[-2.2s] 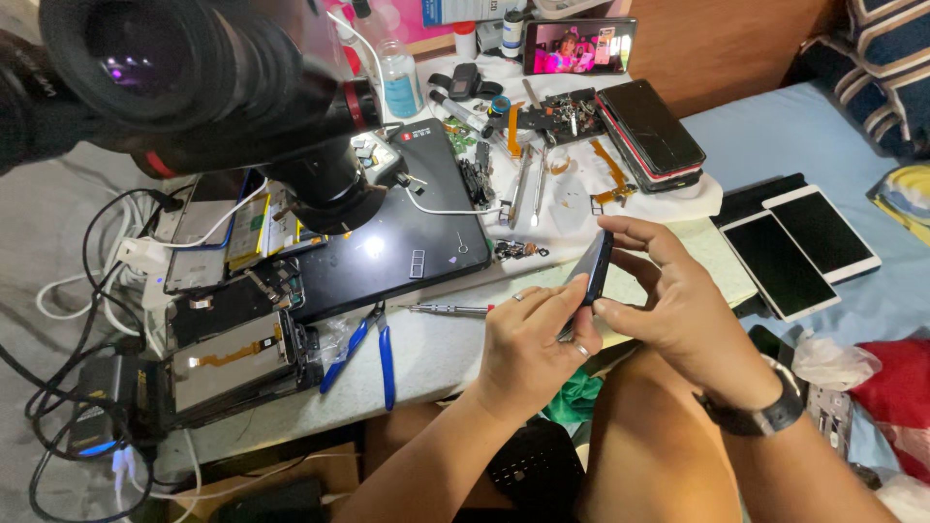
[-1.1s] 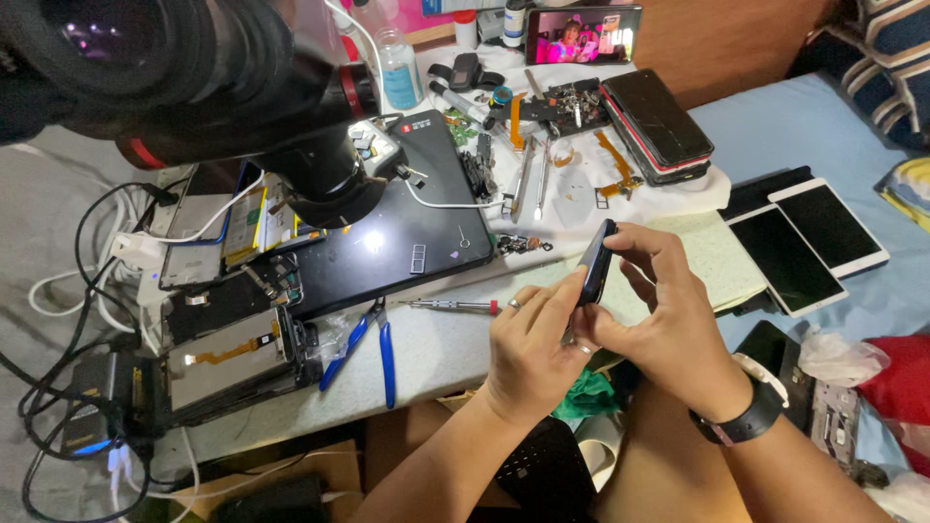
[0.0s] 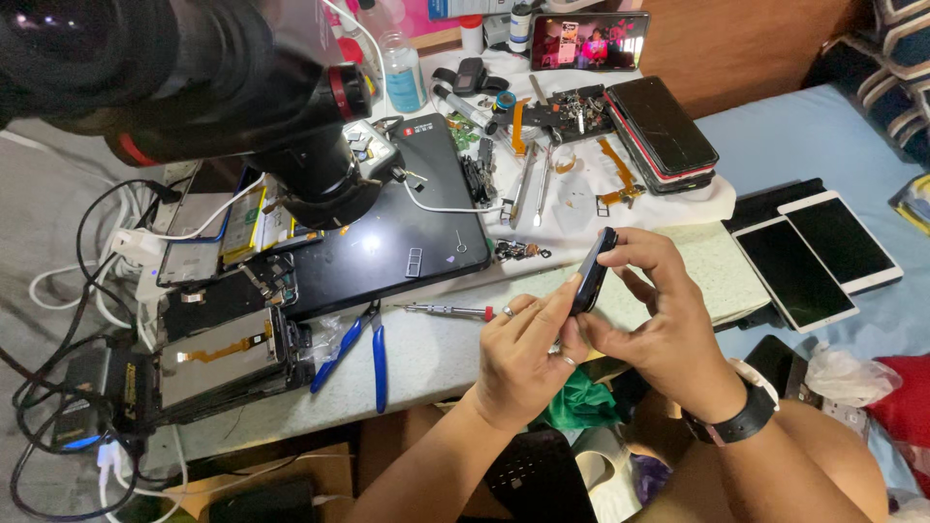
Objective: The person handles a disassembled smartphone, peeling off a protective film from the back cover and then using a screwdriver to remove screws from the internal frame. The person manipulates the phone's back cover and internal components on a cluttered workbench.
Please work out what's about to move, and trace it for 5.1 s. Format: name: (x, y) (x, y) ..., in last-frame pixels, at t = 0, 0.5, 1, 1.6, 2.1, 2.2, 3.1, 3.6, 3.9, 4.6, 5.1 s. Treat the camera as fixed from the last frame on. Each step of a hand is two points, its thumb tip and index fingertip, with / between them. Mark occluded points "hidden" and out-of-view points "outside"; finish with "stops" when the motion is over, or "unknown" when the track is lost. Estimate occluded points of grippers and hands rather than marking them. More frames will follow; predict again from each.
black smartphone body: (591, 279) (594, 277) (597, 280) (596, 282) (596, 284) (599, 284) (583, 307) (580, 309) (572, 312) (613, 257) (609, 250)
dark blue phone back cover: (586, 273) (588, 270) (590, 274) (588, 276) (590, 276) (593, 275) (572, 303) (568, 307) (563, 309) (604, 252) (603, 245)
left hand: (569, 316)/(572, 272) (563, 317)/(571, 270) (559, 319)/(570, 276) (558, 329)/(569, 285) (567, 328)/(587, 275) (571, 328)/(588, 277) (580, 271)/(579, 231) (588, 274)/(596, 252) (600, 266)/(584, 257) (568, 304)/(570, 275) (577, 284)/(577, 265)
right hand: (588, 323)/(609, 260) (579, 327)/(613, 257) (576, 331)/(614, 257) (573, 334)/(617, 257) (567, 327)/(612, 266) (569, 328)/(613, 267) (561, 345)/(596, 302) (561, 347)/(594, 296) (557, 350)/(588, 293) (597, 273)/(646, 217) (597, 261)/(643, 208)

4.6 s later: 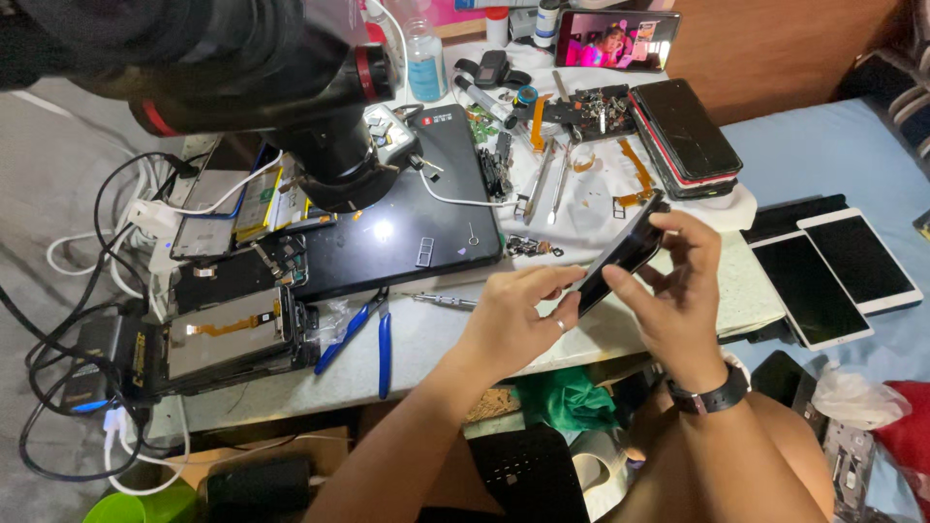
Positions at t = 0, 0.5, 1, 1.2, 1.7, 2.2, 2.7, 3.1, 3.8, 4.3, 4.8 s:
black smartphone body: (622, 259) (619, 251) (623, 251) (624, 256) (625, 254) (610, 268) (612, 278) (621, 283) (649, 271) stops
dark blue phone back cover: (613, 253) (613, 246) (617, 245) (616, 250) (617, 249) (599, 260) (594, 266) (598, 270) (633, 250) stops
left hand: (574, 302)/(578, 273) (584, 283)/(586, 264) (582, 291)/(589, 270) (580, 292)/(585, 269) (581, 303)/(584, 278) (563, 316)/(568, 291) (560, 321)/(564, 301) (560, 322)/(563, 304) (570, 325)/(580, 298) (578, 308)/(592, 278) (581, 306)/(596, 277)
right hand: (605, 274)/(659, 220) (606, 262)/(656, 211) (615, 259)/(662, 207) (619, 258)/(662, 206) (615, 264)/(659, 210) (584, 292)/(616, 237) (583, 303)/(615, 245) (596, 306)/(629, 246) (661, 249)/(696, 201) stops

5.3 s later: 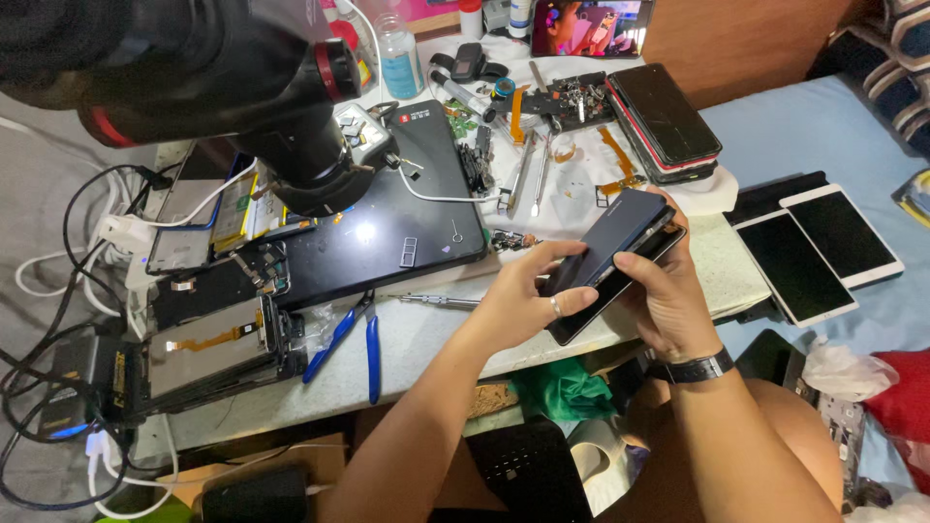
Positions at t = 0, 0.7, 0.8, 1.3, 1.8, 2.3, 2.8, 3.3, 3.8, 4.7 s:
black smartphone body: (616, 280) (610, 272) (610, 272) (608, 268) (620, 281) (626, 293) (612, 307) (615, 315) (604, 290) (582, 271)
dark blue phone back cover: (603, 245) (599, 242) (598, 242) (600, 254) (602, 248) (585, 268) (580, 274) (588, 283) (588, 266) (570, 265)
left hand: (589, 296)/(581, 247) (579, 286)/(578, 253) (578, 286)/(578, 252) (560, 328)/(551, 277) (553, 321)/(550, 307) (602, 329)/(568, 287) (567, 329)/(551, 305) (583, 367)/(556, 330) (559, 326)/(548, 286) (540, 309)/(541, 285)
right hand: (619, 262)/(651, 197) (610, 255)/(643, 188) (612, 254)/(644, 188) (621, 247)/(653, 206) (621, 277)/(661, 190) (577, 330)/(659, 236) (558, 336)/(646, 267) (554, 338)/(647, 294) (614, 263)/(614, 242) (594, 255)/(613, 230)

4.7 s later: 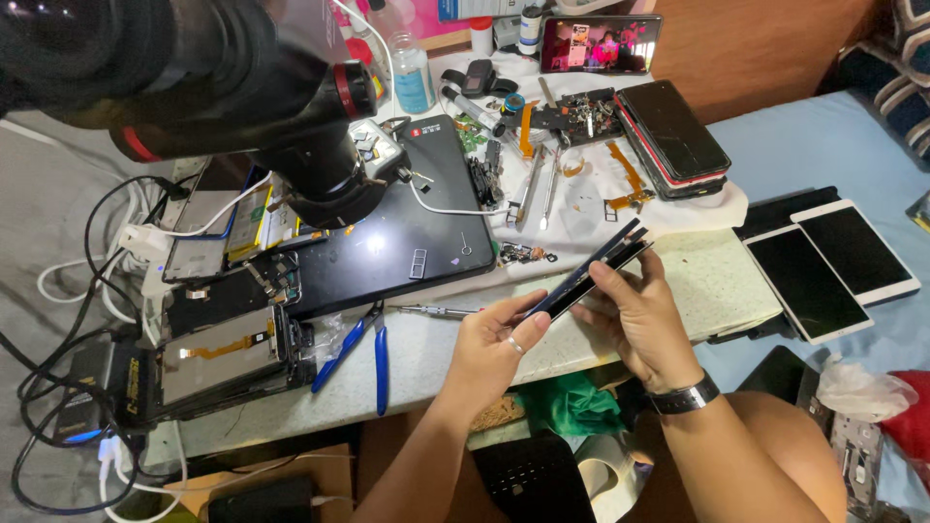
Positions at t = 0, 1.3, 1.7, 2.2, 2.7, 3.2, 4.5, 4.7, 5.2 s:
left hand: (546, 320)/(547, 296) (553, 317)/(556, 314) (560, 316)/(547, 314) (560, 326)/(537, 323) (554, 342)/(544, 328) (555, 350)/(566, 310) (553, 346)/(566, 301) (549, 344)/(564, 300) (548, 339)/(558, 300)
right hand: (599, 267)/(618, 241) (576, 310)/(601, 280) (570, 313)/(600, 276) (564, 319)/(599, 274) (564, 329)/(602, 277) (562, 334)/(601, 276) (566, 337)/(597, 279) (565, 339)/(598, 280) (561, 342)/(613, 271)

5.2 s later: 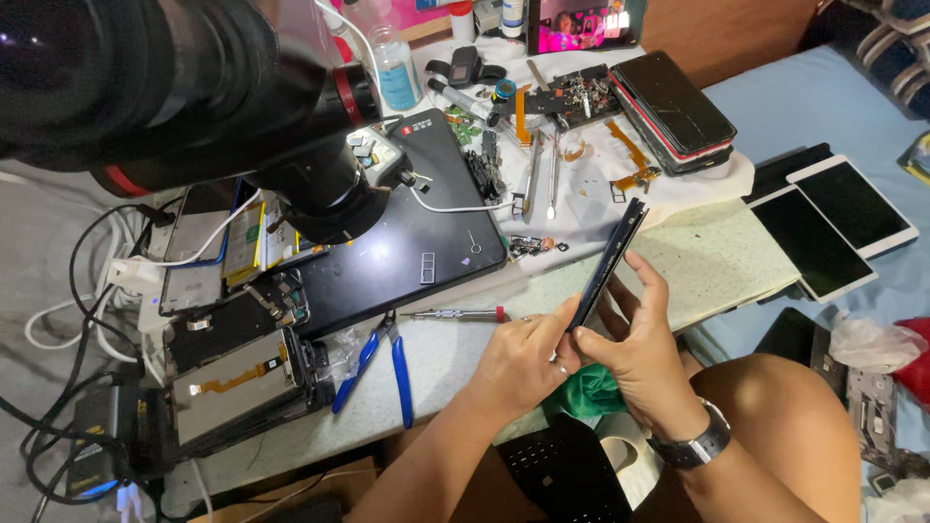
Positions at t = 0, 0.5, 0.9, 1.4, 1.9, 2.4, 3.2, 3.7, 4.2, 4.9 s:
black smartphone body: (607, 272) (612, 264) (607, 267) (629, 282) (646, 306) (637, 314) (638, 253) (595, 322) (591, 313) (583, 318)
dark blue phone back cover: (600, 269) (605, 261) (600, 264) (610, 275) (618, 287) (623, 291) (627, 235) (591, 310) (588, 306) (581, 311)
left hand: (567, 335)/(574, 294) (573, 345)/(577, 295) (568, 347)/(577, 296) (582, 346)/(580, 303) (578, 359)/(579, 308) (584, 358)/(595, 318) (601, 345)/(587, 194) (513, 364)/(617, 255) (557, 359)/(580, 248) (554, 369)/(551, 259)
right hand: (580, 338)/(627, 258) (579, 333)/(610, 258) (582, 332)/(605, 269) (607, 348)/(626, 282) (647, 334)/(649, 293) (663, 323)/(662, 289) (716, 277)/(646, 264) (620, 357)/(605, 253) (616, 340)/(584, 261) (609, 349)/(575, 267)

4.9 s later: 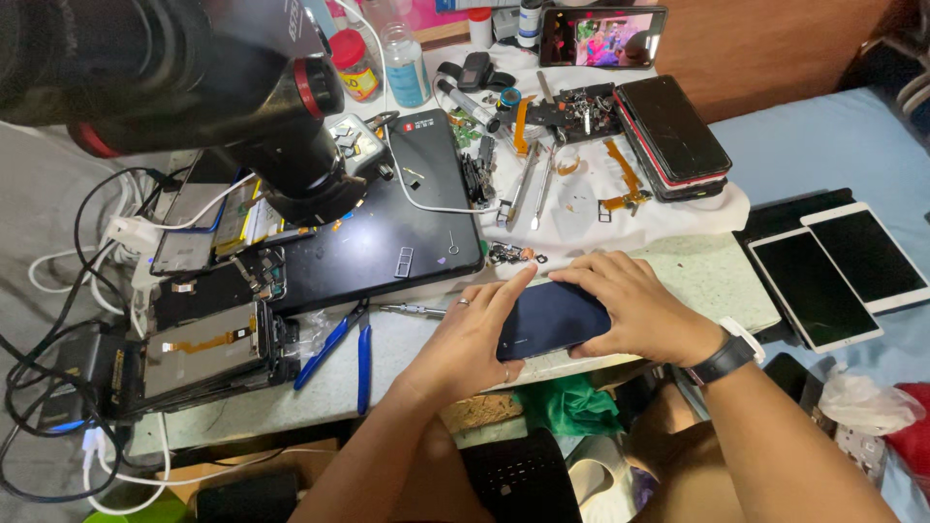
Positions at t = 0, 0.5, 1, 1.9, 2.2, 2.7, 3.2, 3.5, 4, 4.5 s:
black smartphone body: (554, 327) (546, 305) stops
dark blue phone back cover: (552, 320) (550, 306) (547, 304) (552, 334) (564, 359) (576, 370) stops
left hand: (518, 373)/(527, 265) (512, 352)/(518, 285) (515, 345)/(514, 302) (495, 367)/(514, 334) (492, 385)/(513, 357) (500, 404)/(510, 380) (463, 338)/(467, 331) (465, 347)/(476, 330) (458, 345)/(484, 325) (455, 336)/(484, 323)
right hand: (576, 361)/(553, 276) (588, 332)/(565, 271) (592, 321)/(572, 279) (602, 351)/(565, 303) (613, 356)/(596, 328) (646, 382)/(611, 351) (651, 386)/(605, 348) (650, 385)/(602, 344) (633, 404)/(598, 335) (640, 371)/(600, 339)

